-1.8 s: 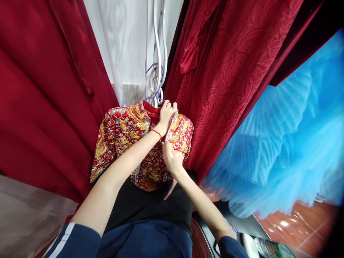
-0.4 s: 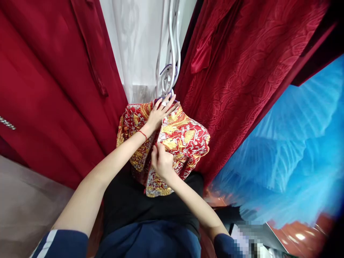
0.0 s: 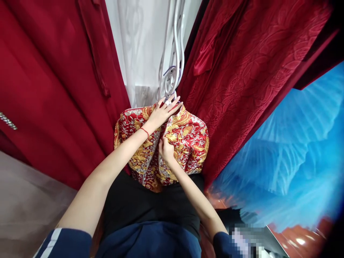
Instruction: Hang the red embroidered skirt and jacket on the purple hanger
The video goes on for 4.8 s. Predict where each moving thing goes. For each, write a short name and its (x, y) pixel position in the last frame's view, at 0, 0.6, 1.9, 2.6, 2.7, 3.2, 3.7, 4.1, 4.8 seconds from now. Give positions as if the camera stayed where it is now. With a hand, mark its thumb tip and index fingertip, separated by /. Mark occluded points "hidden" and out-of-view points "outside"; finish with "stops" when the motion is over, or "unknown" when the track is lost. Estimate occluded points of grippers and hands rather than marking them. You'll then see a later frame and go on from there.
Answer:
red and gold embroidered jacket: (161, 142) (164, 142) (162, 141) (164, 135) stops
left hand: (166, 112)/(183, 104) (144, 119)/(137, 105) unknown
right hand: (161, 140)/(160, 138) (205, 149)/(208, 147) (170, 165)/(168, 172) (160, 174)/(161, 175) (158, 176)/(158, 177) (162, 176)/(163, 179) (157, 180)/(159, 181) (158, 180)/(159, 180) (158, 179)/(160, 176)

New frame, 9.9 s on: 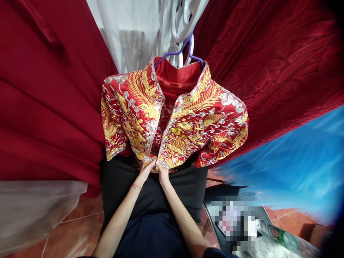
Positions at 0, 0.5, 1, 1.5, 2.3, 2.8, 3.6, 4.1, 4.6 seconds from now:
red and gold embroidered jacket: (169, 120) (170, 123) (171, 119) (169, 118) (168, 118) (168, 117) (165, 123) (165, 125) (164, 127)
left hand: (155, 160)/(154, 156) (162, 159)/(160, 156) (157, 161)/(157, 158) (156, 162)/(156, 161) (154, 163)/(153, 159) (155, 165)/(154, 162) (156, 163)/(155, 158) (158, 161)/(157, 158) (120, 132)/(122, 127)
right hand: (157, 162)/(160, 156) (163, 160)/(165, 156) (159, 162)/(160, 159) (159, 163)/(160, 161) (155, 163)/(156, 168) (155, 162)/(155, 169) (163, 126)/(159, 132) (167, 108)/(162, 115) (245, 118)/(237, 121)

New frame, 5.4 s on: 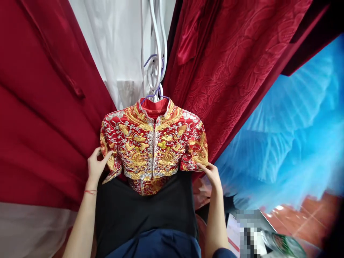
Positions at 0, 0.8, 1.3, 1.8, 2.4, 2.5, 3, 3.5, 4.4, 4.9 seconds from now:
right hand: (197, 162)/(199, 161) (201, 143)/(205, 138) (184, 112)/(186, 117) (183, 114)/(185, 119) (176, 126)/(181, 119) (167, 131)/(167, 130) (153, 129)/(153, 132) (152, 128)/(152, 133) (151, 154)/(151, 160) (149, 166)/(150, 171)

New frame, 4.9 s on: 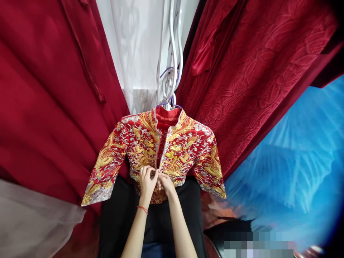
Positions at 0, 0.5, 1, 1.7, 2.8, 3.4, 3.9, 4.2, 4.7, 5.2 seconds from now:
red and gold embroidered jacket: (160, 148) (158, 149) (158, 149) (158, 149) (169, 151) (185, 150) (187, 151) (190, 153) (226, 163) (256, 185)
left hand: (155, 170)/(154, 171) (144, 170)/(146, 173) (148, 167)/(136, 158) (126, 129)/(118, 121) (126, 119)/(126, 120) (118, 123)/(120, 114) (127, 107)/(125, 108) (130, 115)/(132, 116) (131, 126)/(129, 123) (167, 151)/(169, 145)
right hand: (156, 173)/(156, 179) (155, 180)/(156, 186) (168, 166)/(167, 169) (197, 135)/(208, 127) (212, 122)/(209, 132) (209, 124)/(207, 133) (210, 125)/(210, 135) (210, 124)/(215, 135) (273, 125)/(272, 144) (284, 190)/(272, 184)

